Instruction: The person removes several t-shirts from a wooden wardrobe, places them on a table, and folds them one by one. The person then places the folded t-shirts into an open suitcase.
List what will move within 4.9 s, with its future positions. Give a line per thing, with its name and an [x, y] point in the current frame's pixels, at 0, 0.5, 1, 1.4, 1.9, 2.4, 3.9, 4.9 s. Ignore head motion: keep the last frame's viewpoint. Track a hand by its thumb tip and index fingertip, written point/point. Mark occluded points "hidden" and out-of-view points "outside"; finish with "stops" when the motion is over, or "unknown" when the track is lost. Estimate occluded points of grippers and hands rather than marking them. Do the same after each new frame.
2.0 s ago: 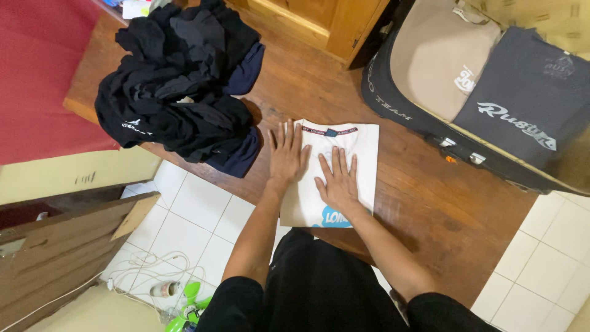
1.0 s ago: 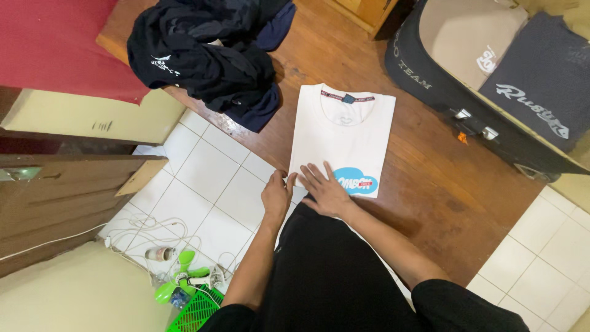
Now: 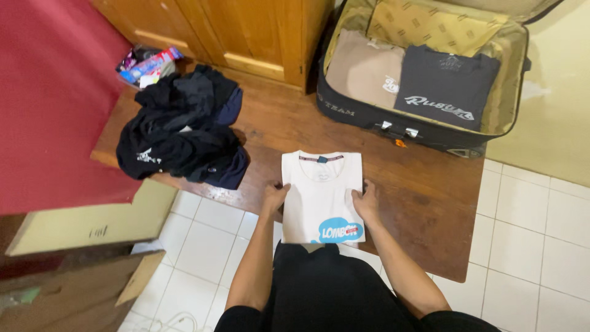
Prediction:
white t-shirt with blue Lombok logo: [323, 197] [312, 191] [386, 121] [423, 37] [372, 63] [368, 63] [377, 55] [370, 51]
left hand: [290, 183]/[284, 183] [272, 174]/[279, 161] [324, 95]/[341, 68] [386, 2]/outside [367, 13]/outside [359, 26]/outside outside [339, 77]/[336, 79]
right hand: [353, 190]/[367, 179] [339, 186]/[341, 176] [447, 141]/[456, 117] [500, 35]/[507, 11] [432, 38]/[429, 29] [416, 42]/[429, 36] [418, 80]/[425, 54] [353, 4]/outside

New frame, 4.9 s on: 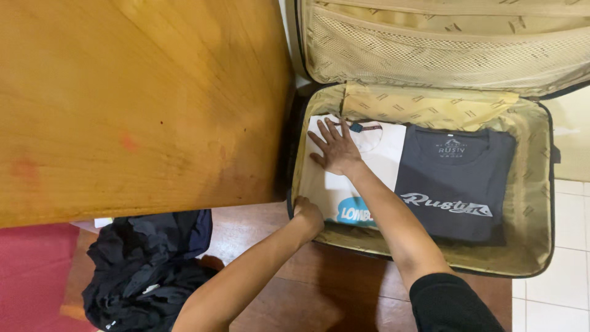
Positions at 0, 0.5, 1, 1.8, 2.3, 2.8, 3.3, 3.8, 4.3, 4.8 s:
white t-shirt with blue Lombok logo: [348, 177] [351, 160] [352, 150] [354, 163] [353, 180] stops
black t-shirt with white print: [138, 315] [138, 315] [138, 315] [138, 315] [138, 315] [138, 315] [151, 267] [164, 267] [170, 253] [160, 242]
left hand: [313, 226]/[312, 223] [345, 204]/[349, 200] [372, 203]/[370, 202] [335, 213]/[334, 210] [344, 208]/[342, 203] [227, 281]/[228, 275] [134, 295]/[126, 287] [142, 320]/[134, 316] [134, 325]/[120, 316] outside
right hand: [311, 155]/[310, 131] [333, 134]/[335, 108] [379, 102]/[383, 102] [387, 139]/[392, 133] [401, 228]/[402, 237] [344, 258]/[347, 238] [231, 297]/[223, 288] [160, 306]/[159, 291] [138, 290]/[130, 296] [219, 232]/[208, 236]

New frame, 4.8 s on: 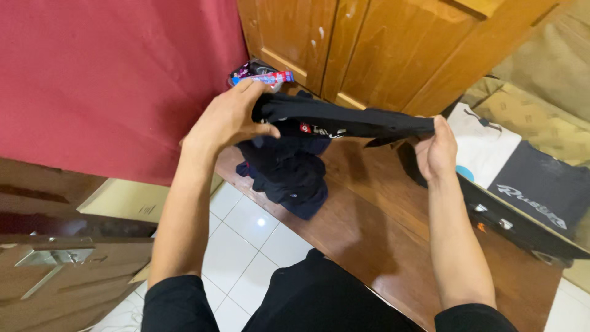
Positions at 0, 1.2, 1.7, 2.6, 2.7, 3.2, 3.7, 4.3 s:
black t-shirt with white print: [327, 124] [475, 260] [426, 248] [407, 292] [407, 314] [445, 248] [412, 255] [368, 265]
left hand: [266, 127]/[261, 96] [415, 166]/[427, 138] [388, 289]/[381, 284] [312, 292]/[320, 282] [298, 297]/[320, 281] [367, 130]/[378, 130] [295, 227]/[294, 222] [273, 264]/[266, 256]
right hand: [440, 119]/[428, 119] outside [403, 318]/[391, 296] outside outside outside outside outside

